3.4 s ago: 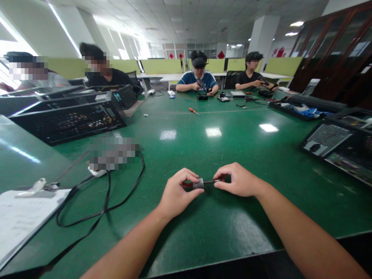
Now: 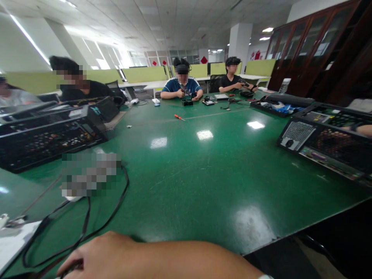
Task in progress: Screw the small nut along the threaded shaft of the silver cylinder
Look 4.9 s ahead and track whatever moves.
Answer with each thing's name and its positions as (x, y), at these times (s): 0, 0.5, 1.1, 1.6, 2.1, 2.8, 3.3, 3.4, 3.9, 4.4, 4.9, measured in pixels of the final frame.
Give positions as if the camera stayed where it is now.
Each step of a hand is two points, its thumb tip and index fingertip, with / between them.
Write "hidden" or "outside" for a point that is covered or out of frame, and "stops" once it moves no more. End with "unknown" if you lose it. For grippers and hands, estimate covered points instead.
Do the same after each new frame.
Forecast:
silver cylinder with threaded shaft: hidden hidden (175, 221) (192, 199) (192, 199) (192, 199) (192, 198) stops
small metal nut: hidden hidden (200, 218) hidden hidden (202, 196) (203, 195) (203, 196) (203, 194) (204, 193) (205, 191)

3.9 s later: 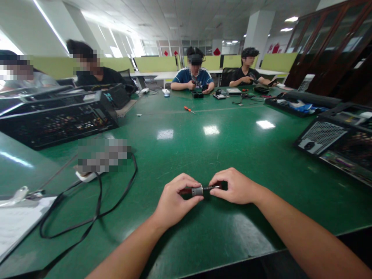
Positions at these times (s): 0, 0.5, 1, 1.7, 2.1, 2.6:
right hand: (211, 194)/(210, 191) (212, 193)/(210, 190) (213, 192)/(211, 190) (213, 190)/(212, 189) (215, 189)/(213, 187) (217, 188)/(214, 186)

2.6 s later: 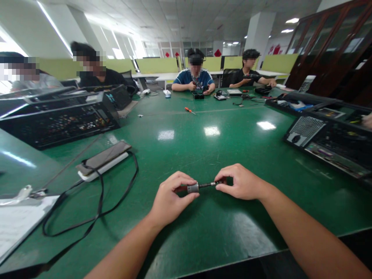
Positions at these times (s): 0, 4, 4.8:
silver cylinder with threaded shaft: (194, 188) (160, 276) (197, 190)
small metal nut: (213, 184) outside (211, 189)
left hand: (197, 193)/(197, 187) outside/(174, 263) (204, 198)/(197, 189)
right hand: (217, 188)/(214, 186) (183, 230)/(177, 213) (211, 195)/(208, 190)

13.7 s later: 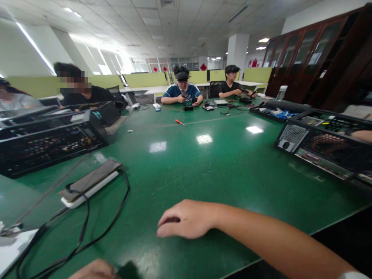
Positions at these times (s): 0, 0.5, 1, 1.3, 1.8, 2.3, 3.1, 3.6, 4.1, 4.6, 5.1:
small metal nut: hidden (208, 190) (201, 198) (201, 199) (202, 197) (203, 196) (204, 196) stops
right hand: (155, 239)/(157, 233) (205, 181)/(200, 185) (201, 198)/(199, 196) (201, 202)/(201, 200) (202, 202)/(201, 201) (202, 201)/(201, 200) (203, 200)/(202, 199) stops

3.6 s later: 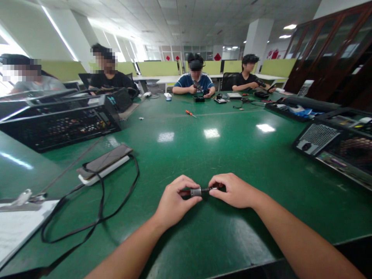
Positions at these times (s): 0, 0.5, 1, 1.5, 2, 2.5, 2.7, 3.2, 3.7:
right hand: (211, 193)/(209, 192) (211, 192)/(210, 192) (211, 192)/(210, 191) (212, 192)/(211, 191) (213, 191)/(211, 191) (214, 190)/(212, 190) (215, 190)/(212, 189) (216, 190)/(213, 189) (217, 188)/(214, 187)

